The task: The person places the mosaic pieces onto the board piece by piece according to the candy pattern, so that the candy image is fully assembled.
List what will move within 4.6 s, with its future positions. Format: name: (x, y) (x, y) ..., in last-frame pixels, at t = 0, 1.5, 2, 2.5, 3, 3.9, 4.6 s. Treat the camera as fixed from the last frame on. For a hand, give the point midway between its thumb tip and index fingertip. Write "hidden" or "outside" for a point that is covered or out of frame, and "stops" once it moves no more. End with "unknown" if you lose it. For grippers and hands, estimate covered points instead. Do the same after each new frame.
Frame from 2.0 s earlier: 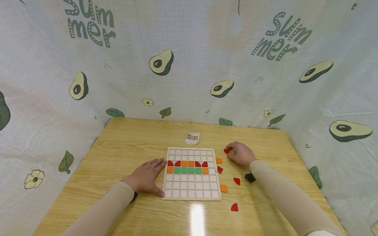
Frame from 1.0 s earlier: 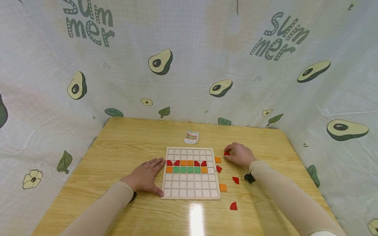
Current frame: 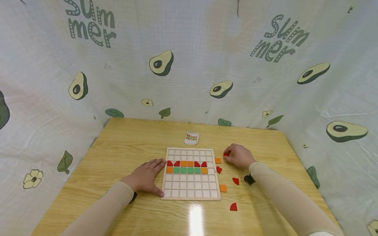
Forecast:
red quarter-circle tile: (226, 155) (170, 176) stops
right hand: (226, 158) (168, 180) (167, 180) (181, 175) (222, 169) (221, 172) (224, 171)

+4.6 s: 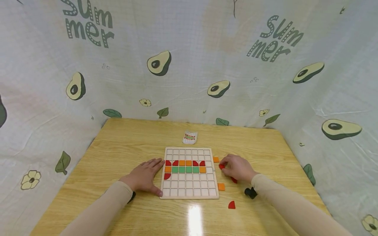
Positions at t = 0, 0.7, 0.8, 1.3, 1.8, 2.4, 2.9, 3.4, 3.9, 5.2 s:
red quarter-circle tile: (221, 167) (212, 162) (207, 162) (179, 171) (174, 175) stops
orange square tile: (221, 187) (221, 187) (221, 187) (221, 187) (221, 187) (221, 187) (221, 187) (221, 187) (221, 186) (212, 173)
right hand: (223, 170) (213, 166) (209, 166) (179, 176) (174, 179) (180, 177) (225, 172) (227, 184) (223, 190) (213, 176)

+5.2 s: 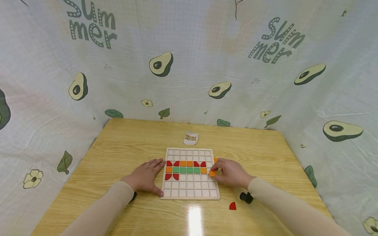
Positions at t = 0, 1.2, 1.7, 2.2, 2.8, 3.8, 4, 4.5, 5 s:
orange square tile: (213, 174) (182, 176) stops
orange square tile: (216, 160) (216, 160) (216, 160) (216, 160) (218, 160) (222, 162) (221, 162) (197, 173) (190, 177)
right hand: (214, 177) (183, 180) (193, 174) (221, 162) (219, 163) (224, 165) (222, 165) (198, 176) (191, 179)

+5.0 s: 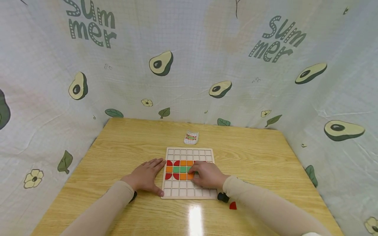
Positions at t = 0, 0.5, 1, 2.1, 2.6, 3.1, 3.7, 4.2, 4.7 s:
right hand: (191, 179) (201, 176) (235, 177) (237, 182) (234, 180) stops

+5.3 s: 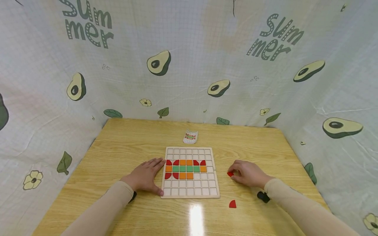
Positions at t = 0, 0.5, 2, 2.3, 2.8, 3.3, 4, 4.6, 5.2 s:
red quarter-circle tile: (230, 174) (231, 174) (223, 172) (210, 172) (197, 175) stops
right hand: (232, 178) (233, 176) (224, 175) (210, 175) (196, 179) (196, 179) (203, 178) (233, 198) (232, 203)

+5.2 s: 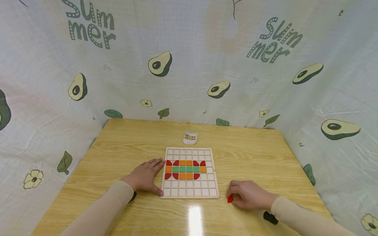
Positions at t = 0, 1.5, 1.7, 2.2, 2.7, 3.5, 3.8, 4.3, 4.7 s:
red quarter-circle tile: (230, 199) (227, 183) stops
right hand: (232, 203) (228, 186) stops

